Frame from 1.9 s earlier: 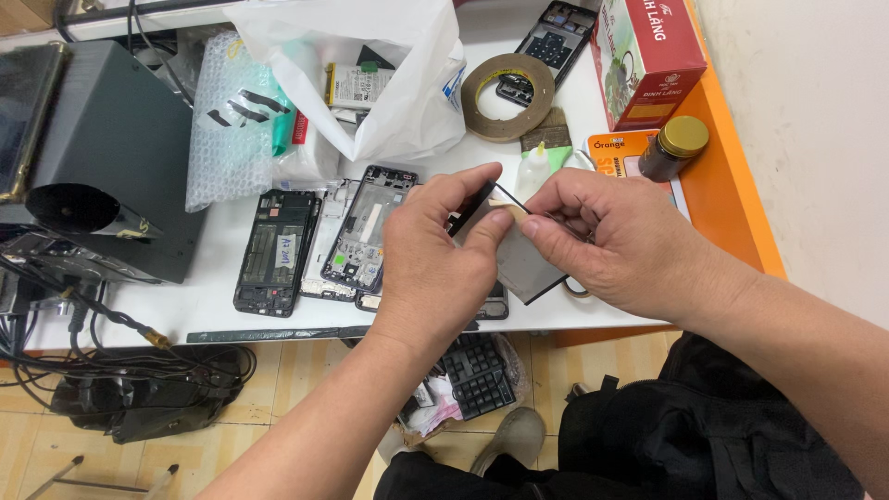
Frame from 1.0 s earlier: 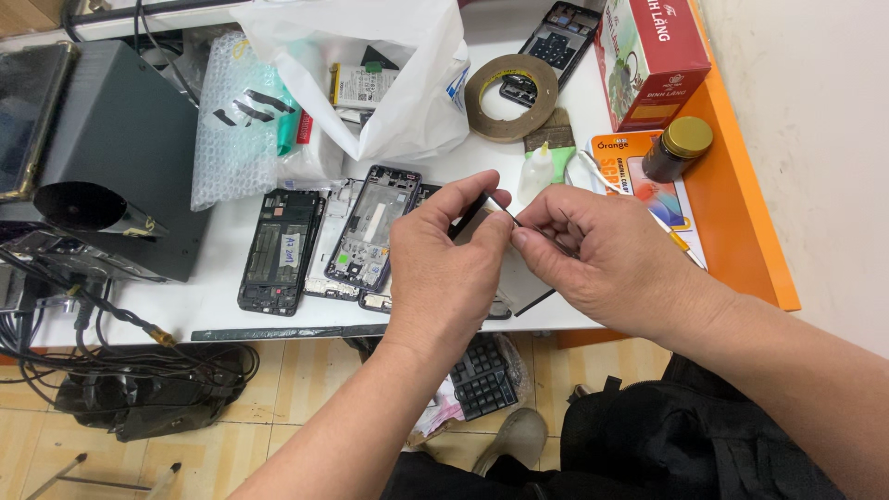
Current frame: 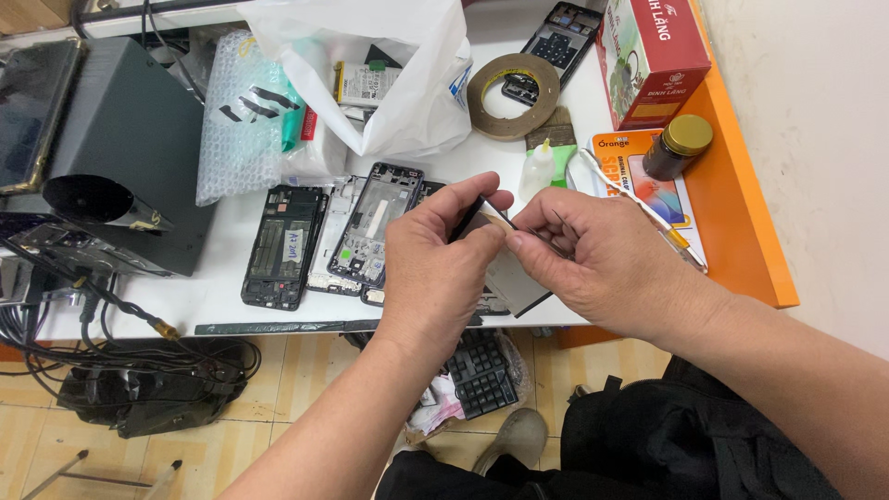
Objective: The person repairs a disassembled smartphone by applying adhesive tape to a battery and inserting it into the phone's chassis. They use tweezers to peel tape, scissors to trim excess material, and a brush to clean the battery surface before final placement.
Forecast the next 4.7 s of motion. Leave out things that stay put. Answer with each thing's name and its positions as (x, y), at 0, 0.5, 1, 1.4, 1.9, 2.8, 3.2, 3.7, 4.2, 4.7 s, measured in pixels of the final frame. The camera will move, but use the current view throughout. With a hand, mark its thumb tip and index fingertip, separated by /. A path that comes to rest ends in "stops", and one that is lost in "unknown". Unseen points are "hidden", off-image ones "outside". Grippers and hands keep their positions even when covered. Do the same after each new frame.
Nokia phone battery: (503, 258) (501, 262) (502, 263) (503, 264) (516, 251) (510, 231) (508, 228) (509, 224) (508, 220) (502, 234)
metal tweezers: (558, 249) (557, 253) (558, 255) (559, 253) (552, 249) (546, 256) (543, 255) (544, 253) (542, 255) (532, 263)
left hand: (501, 224)/(498, 180) (503, 225)/(500, 180) (501, 231)/(497, 182) (495, 231)/(494, 178) (505, 220)/(500, 224) (505, 214)/(503, 221) (504, 213)/(501, 218) (503, 210)/(504, 216) (504, 210)/(506, 221) (497, 203)/(498, 228)
right hand: (512, 249)/(515, 249) (513, 252)/(516, 252) (513, 252)/(514, 252) (513, 250)/(515, 253) (518, 246)/(532, 237) (520, 253)/(535, 237) (518, 254)/(535, 236) (517, 249)/(533, 234) (517, 253)/(535, 234) (509, 264)/(524, 244)

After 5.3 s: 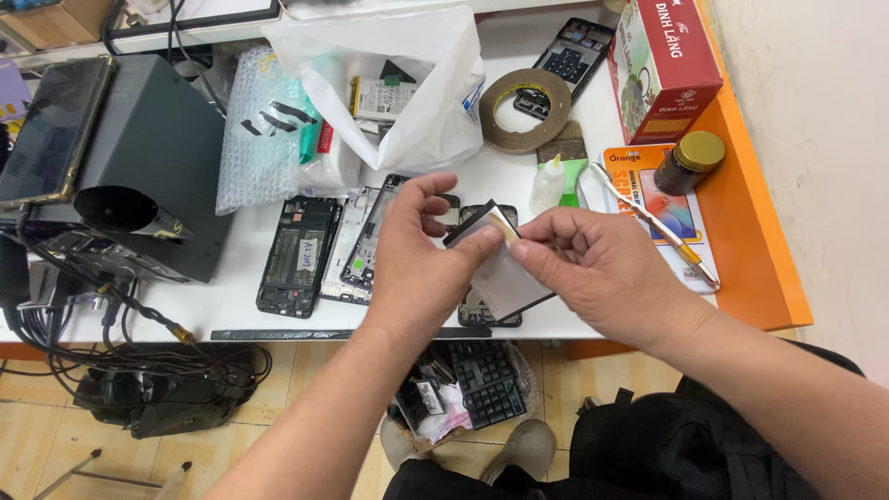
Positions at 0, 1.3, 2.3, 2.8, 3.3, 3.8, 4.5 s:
Nokia phone battery: (500, 265) (503, 249) (503, 249) (510, 251) (505, 244) (508, 249) (513, 251)
left hand: (490, 234)/(463, 191) (497, 250)/(482, 247) (505, 245)/(490, 242) (509, 248)/(494, 245) (508, 240)/(492, 237) (511, 246)/(497, 240) (513, 247)/(499, 241)
right hand: (519, 252)/(512, 252) (535, 234)/(538, 219) (530, 235)/(537, 229) (531, 237)/(542, 229) (530, 238)/(537, 220) (532, 234)/(540, 225) (540, 239)/(545, 233)

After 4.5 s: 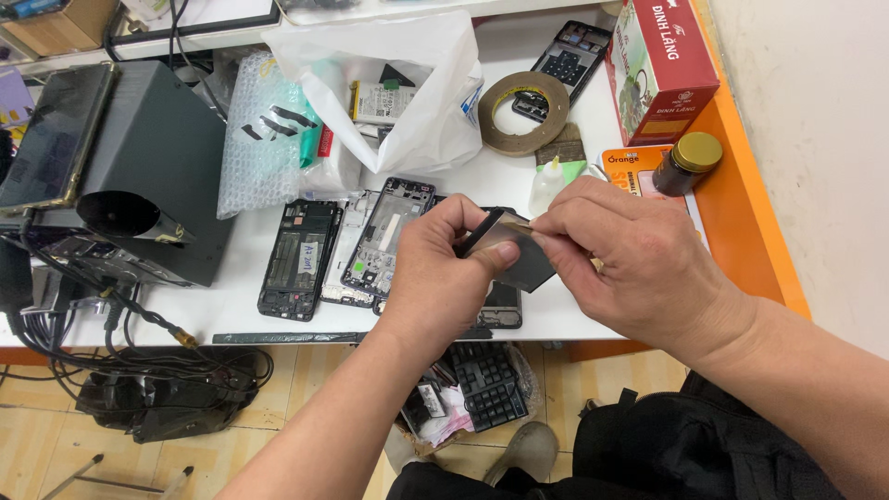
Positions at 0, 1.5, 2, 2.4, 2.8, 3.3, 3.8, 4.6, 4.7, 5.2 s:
Nokia phone battery: (514, 251) (506, 271) (461, 237) (421, 245) (410, 265) (460, 264) (559, 283) (559, 256) (560, 256) (550, 198)
gray phone chassis: (499, 300) (499, 300) (499, 300) (499, 300) (499, 300) (499, 300) (499, 300) (482, 231) (487, 243) (458, 214)
metal tweezers: (567, 240) (577, 245) (576, 242) (610, 238) (610, 234) (610, 229) stops
strip of brown tape backing: (515, 225) (541, 264) (504, 237) (558, 239) (597, 215) hidden hidden hidden hidden hidden
left hand: (514, 247)/(500, 241) (506, 245)/(478, 209) (450, 207)/(421, 193) (406, 220)/(373, 214) (393, 238)/(365, 234) (448, 240)/(419, 225) (518, 254)/(480, 216) (510, 283)/(455, 259) (497, 276)/(462, 264) (475, 238)/(488, 205)
right hand: (541, 239)/(546, 233) (551, 252)/(557, 242) (553, 249)/(563, 243) (592, 245)/(599, 238) (611, 233)/(618, 216) (580, 218)/(579, 210) (567, 290)/(525, 287) (574, 251)/(569, 246) (574, 250)/(572, 243) (569, 196)/(567, 188)

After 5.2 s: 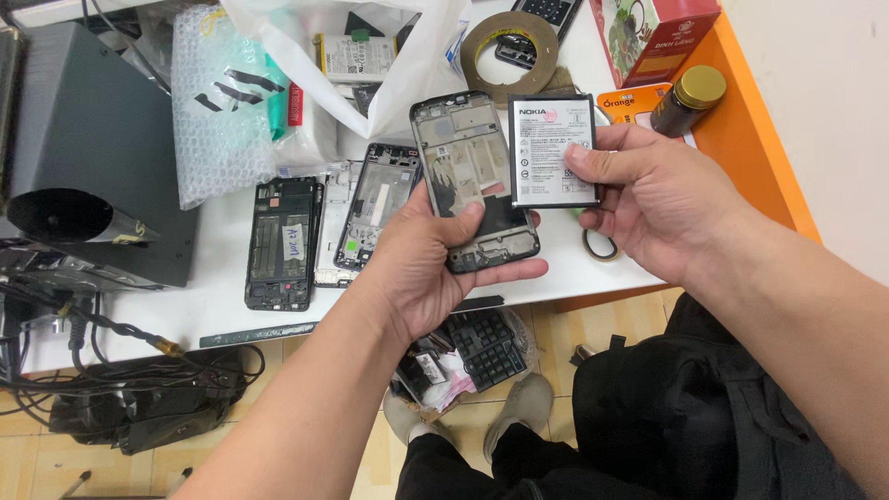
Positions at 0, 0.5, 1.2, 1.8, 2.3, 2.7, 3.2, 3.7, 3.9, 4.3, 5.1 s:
Nokia phone battery: (553, 151) (565, 142) (562, 141) (526, 158) (493, 186) (484, 185) (485, 186) (488, 197) (493, 198) (490, 200) (481, 190)
gray phone chassis: (474, 182) (476, 228) (435, 207) (412, 200) (412, 181) (413, 174) (418, 174) (445, 182) (458, 182) (460, 183) (451, 156)
left hand: (477, 205)/(483, 166) (458, 261)/(486, 216) (364, 100)/(444, 155) (463, 219)/(480, 167) (439, 181)/(476, 160) (444, 179)/(480, 155) (448, 181)/(482, 154) (466, 191)/(492, 170) (477, 190)/(504, 176) (485, 194)/(503, 179) (477, 185)/(494, 165)
right hand: (576, 148)/(570, 138) (591, 136)/(582, 122) (591, 126)/(578, 115) (549, 151)/(544, 146) (512, 171)/(512, 176) (504, 169)/(500, 174) (502, 171)/(500, 175) (506, 185)/(513, 196) (509, 186)/(523, 199) (508, 189)/(533, 202) (495, 173)/(529, 189)

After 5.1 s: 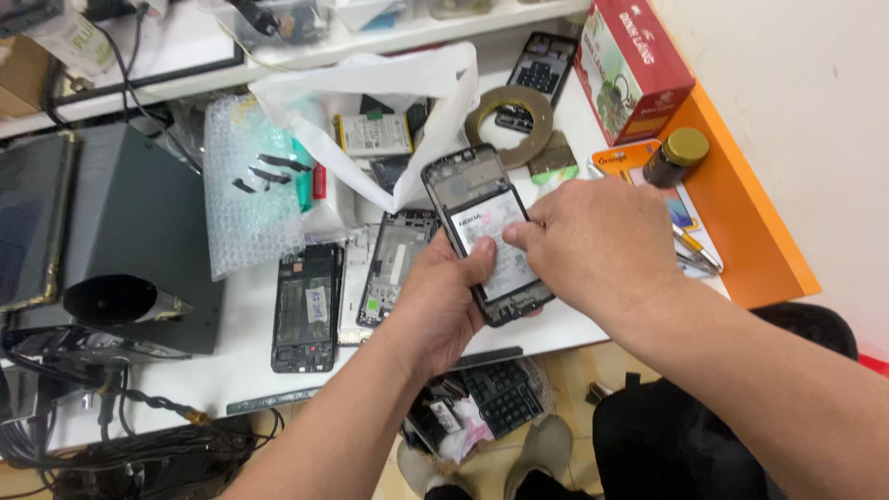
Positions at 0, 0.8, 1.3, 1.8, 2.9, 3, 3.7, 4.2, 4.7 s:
Nokia phone battery: (497, 246) (511, 243) (506, 244) (513, 267) (505, 247) (509, 245) (512, 241) (520, 271) (507, 278)
gray phone chassis: (488, 235) (507, 233) (503, 231) (508, 253) (501, 237) (505, 234) (510, 233) (515, 260) (502, 264)
left hand: (493, 242)/(507, 222) (499, 232)/(519, 216) (495, 213)/(509, 219) (500, 224)/(500, 239) (515, 258)/(508, 257) (513, 256)/(510, 254) (503, 270)/(508, 267) (490, 243)/(500, 256) (495, 238)/(492, 243)
right hand: (510, 232)/(541, 244) (538, 198)/(518, 212) (523, 205)/(517, 222) (515, 221)/(513, 235) (518, 250)/(501, 246) (520, 265)/(502, 251) (518, 251)/(499, 244) (512, 244)/(497, 245) (510, 247)/(497, 251)

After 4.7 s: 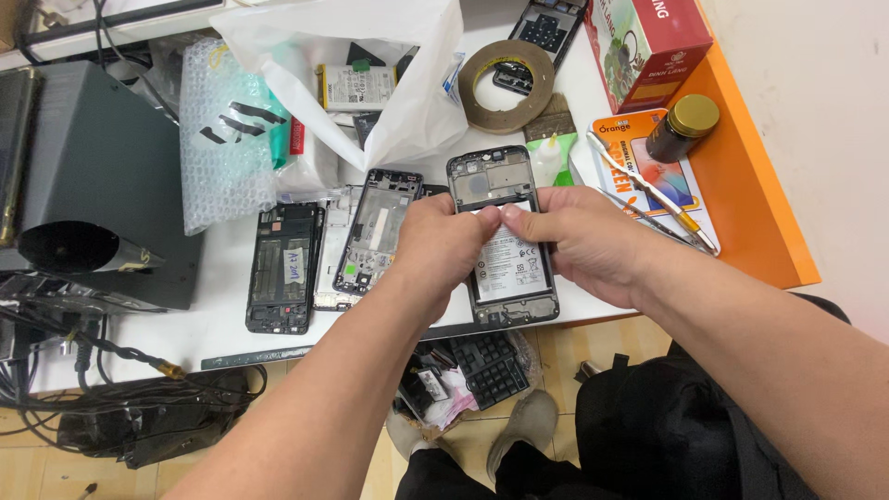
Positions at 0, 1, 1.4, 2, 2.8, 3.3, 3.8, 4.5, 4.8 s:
Nokia phone battery: (507, 251) hidden hidden (503, 211) (528, 256) (518, 242) (518, 228) (512, 236) (518, 259)
gray phone chassis: (503, 237) (482, 214) (466, 229) (496, 199) (520, 241) (513, 231) (515, 221) (510, 227) (516, 248)
left hand: (498, 210)/(495, 216) (463, 180)/(520, 162) (454, 189)/(509, 177) (460, 178)/(489, 182) (507, 205)/(503, 211) (510, 214)/(507, 221) (516, 237)/(513, 238) (500, 229)/(506, 238) (499, 218)/(500, 241)
right hand: (513, 220)/(499, 224) (532, 233)/(526, 202) (505, 241)/(495, 210) (519, 227)/(501, 208) (524, 218)/(512, 226) (524, 200)/(506, 212) (522, 234)/(504, 221) (517, 234)/(504, 232) (520, 235)/(508, 239)

